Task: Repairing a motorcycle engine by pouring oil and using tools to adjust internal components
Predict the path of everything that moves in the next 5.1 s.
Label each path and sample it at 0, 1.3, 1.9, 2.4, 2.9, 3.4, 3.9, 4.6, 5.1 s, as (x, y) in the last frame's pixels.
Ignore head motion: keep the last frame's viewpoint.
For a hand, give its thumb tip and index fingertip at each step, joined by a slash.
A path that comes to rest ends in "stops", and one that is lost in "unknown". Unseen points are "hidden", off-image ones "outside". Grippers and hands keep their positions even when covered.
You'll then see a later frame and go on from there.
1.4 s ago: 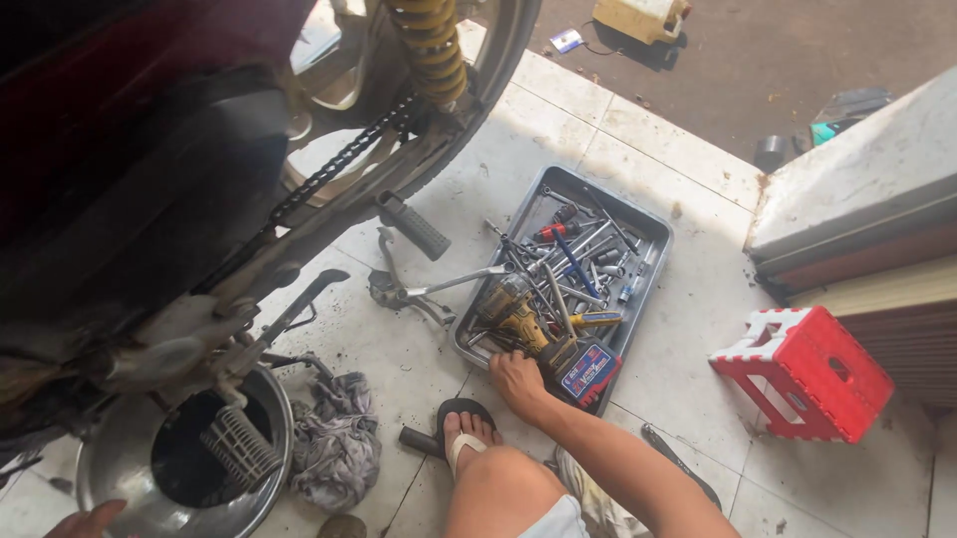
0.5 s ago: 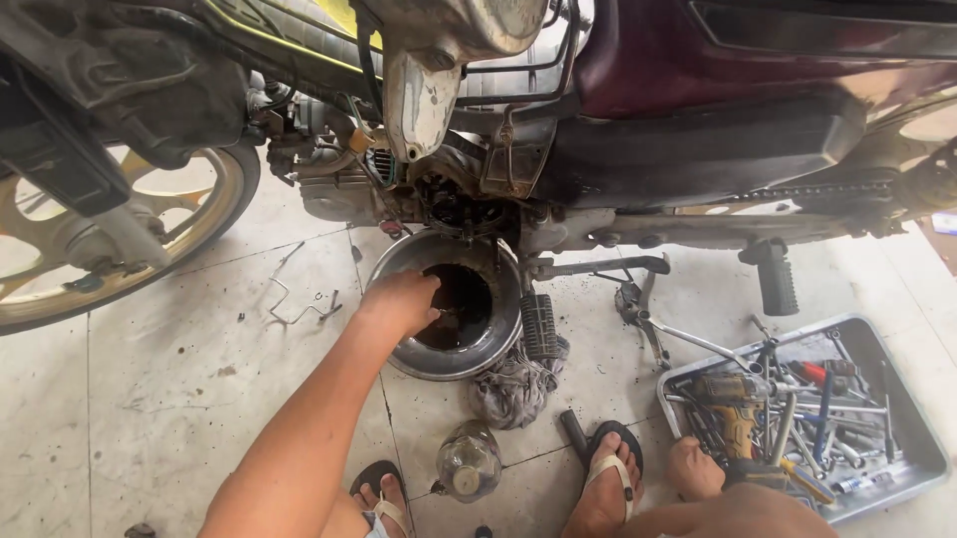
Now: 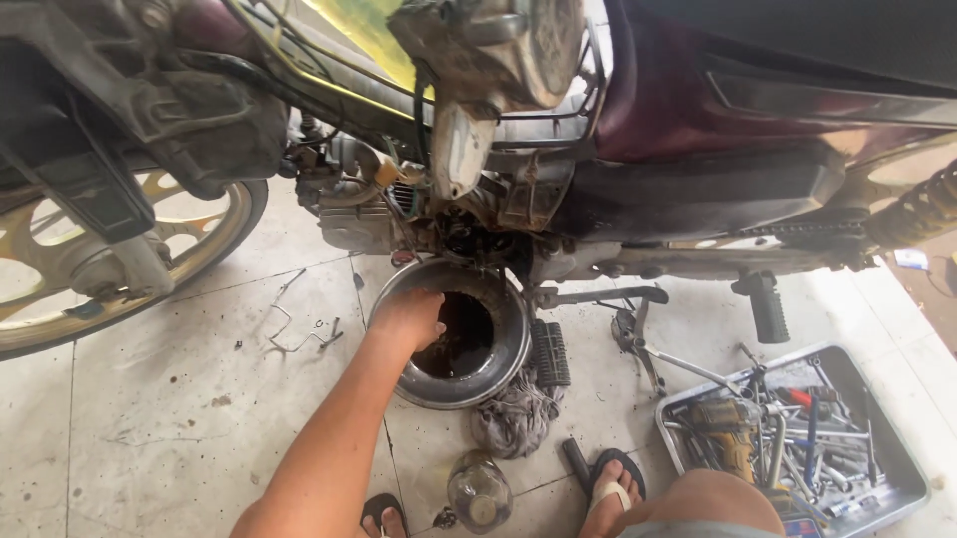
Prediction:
small silver wrench: hidden (432, 276) (435, 278) (432, 277) (435, 280) (435, 291) (435, 301) (437, 314) (439, 323)
left hand: (438, 328)/(434, 302) (428, 272)/(433, 256) (435, 274)/(438, 254) (433, 261)/(446, 264) (436, 266)/(438, 252) (437, 267)/(438, 257) (432, 259)/(438, 253) (432, 254)/(438, 258) (427, 248)/(435, 265)
right hand: (853, 483)/(855, 479) (434, 291)/(420, 286) (443, 291)/(422, 298) (426, 289)/(418, 294) (423, 298)/(426, 311) (435, 296)/(428, 305) (433, 299)/(437, 314) (427, 286)/(432, 286) (438, 280)/(445, 293)

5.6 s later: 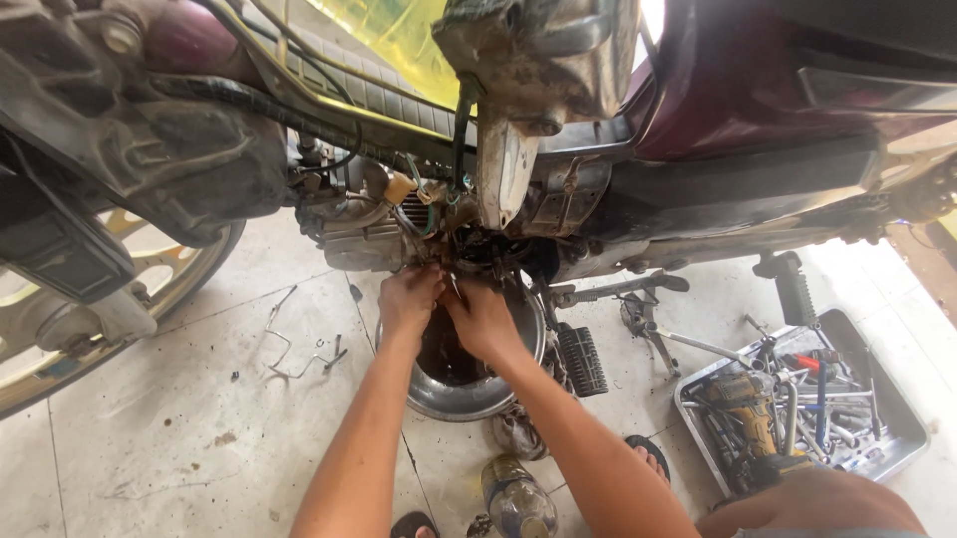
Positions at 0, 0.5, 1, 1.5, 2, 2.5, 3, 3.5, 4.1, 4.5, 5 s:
small silver wrench: (455, 291) (465, 300) (482, 282) (497, 270) (497, 270) (498, 268) (495, 269) (495, 273) (490, 280) (504, 356) (632, 415)
left hand: (436, 269)/(441, 276) (425, 268)/(428, 269) (425, 265)/(426, 269) (434, 258)/(434, 265) (437, 251)/(434, 267) (429, 265)/(430, 268) (426, 263)/(426, 267) (436, 251)/(422, 271) (424, 264)/(420, 271) (434, 266)/(419, 278) (416, 264)/(413, 268)
right hand: (450, 292)/(455, 315) (455, 312)/(450, 321) (460, 295)/(460, 278) (464, 265)/(458, 265) (463, 262)/(466, 254) (461, 267)/(459, 264) (463, 270)/(460, 263) (465, 270)/(467, 273) (458, 281)/(454, 282) (487, 368)/(493, 374) (612, 407)/(602, 404)

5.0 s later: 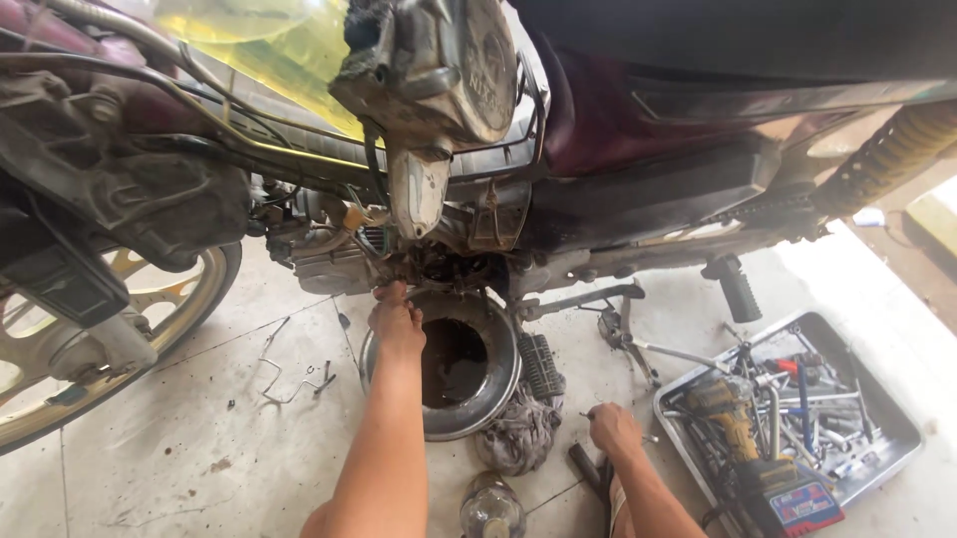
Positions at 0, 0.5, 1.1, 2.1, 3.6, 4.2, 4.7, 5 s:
right hand: (599, 420)/(590, 417) (532, 439)/(525, 434) (488, 384)/(481, 373) (490, 375)/(493, 366) (487, 373)/(495, 362) stops

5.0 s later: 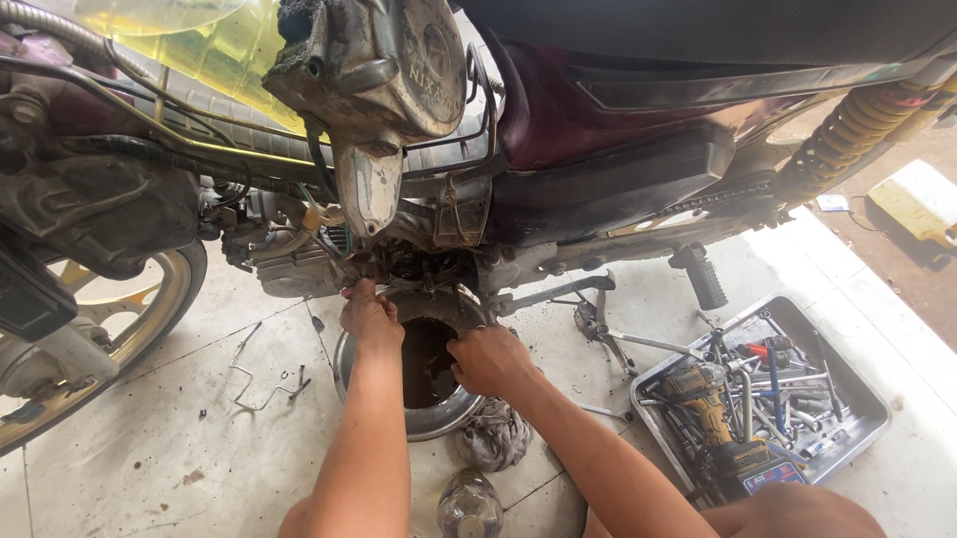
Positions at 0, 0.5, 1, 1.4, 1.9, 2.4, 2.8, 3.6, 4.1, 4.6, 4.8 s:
plastic bottle of yellow liquid with blue label: (471, 507) (471, 507) (471, 507) (471, 507) (471, 507) (471, 507) (458, 528) (547, 413) (538, 366) (536, 356) (540, 349)
left hand: (363, 279)/(353, 286) (363, 279)/(353, 287) (369, 278)/(354, 288) (365, 278)/(353, 288) (362, 279)/(352, 284) (367, 278)/(357, 286) (371, 277)/(367, 289) (397, 291)/(433, 303) (422, 317)/(434, 302) (418, 317)/(427, 346) (440, 334)/(439, 323)
right hand: (462, 371)/(468, 357) (462, 370)/(468, 356) (462, 371)/(468, 357) (462, 371)/(467, 355) (461, 370)/(467, 356) (500, 459)/(483, 455) outside/(453, 492) (518, 428)/(499, 356) (521, 376)/(490, 336) (508, 348)/(475, 326) (512, 341)/(479, 319)

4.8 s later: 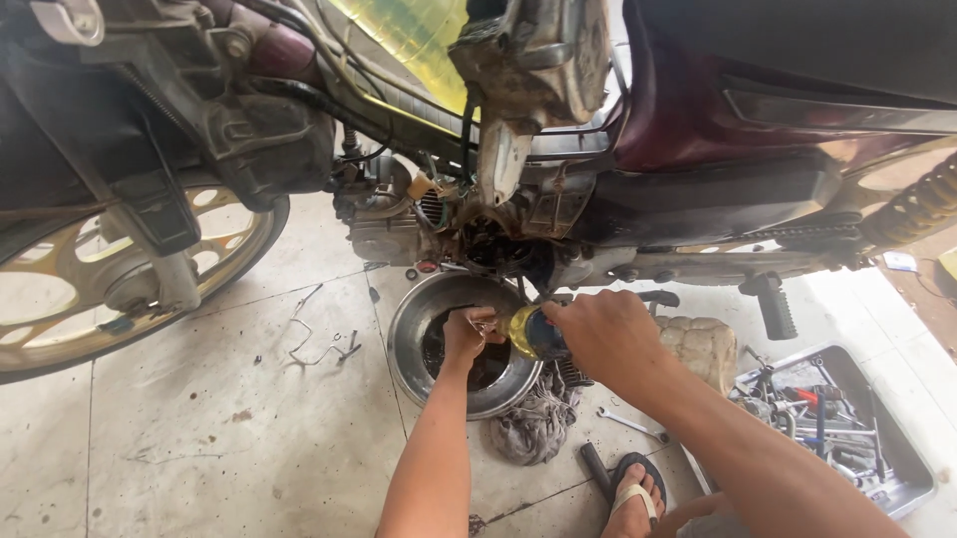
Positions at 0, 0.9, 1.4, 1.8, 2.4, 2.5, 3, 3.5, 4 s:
plastic bottle of yellow liquid with blue label: (613, 341) (603, 340) (609, 328) (608, 325) (602, 305) (601, 304) (603, 303) (608, 305) (614, 304)
left hand: (496, 321)/(495, 311) (456, 284)/(480, 289) (476, 302)/(475, 286) (481, 292)/(481, 299) (455, 258)/(458, 282) (457, 263)/(458, 280) (455, 257)/(455, 276) stops
right hand: (586, 331)/(555, 305) (572, 325)/(550, 311) (575, 311)/(556, 301) (580, 314)/(556, 291) (575, 310)/(559, 265) (573, 309)/(556, 262) (573, 309)/(558, 259) (575, 305)/(559, 251) (581, 309)/(566, 259)

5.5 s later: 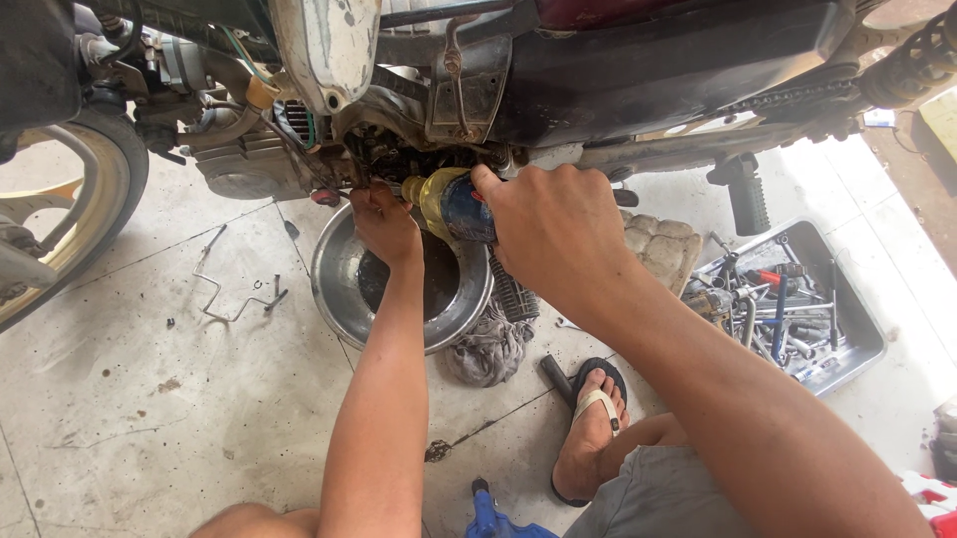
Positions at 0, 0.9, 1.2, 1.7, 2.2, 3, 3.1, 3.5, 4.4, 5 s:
left hand: (374, 180)/(386, 195) (375, 186)/(388, 196) (381, 183)/(389, 197) (378, 186)/(378, 198) (386, 186)/(383, 197) (378, 179)/(376, 193) (380, 179)/(376, 196) (379, 180)/(380, 191) (384, 186)/(379, 193) (396, 188)/(383, 199)
right hand: (516, 235)/(486, 168) (516, 230)/(483, 161) (510, 231)/(484, 164) (512, 228)/(478, 155) (512, 222)/(472, 155) (502, 225)/(468, 159) (502, 228)/(466, 157) (507, 207)/(467, 154) (497, 207)/(465, 168) (498, 206)/(466, 169)

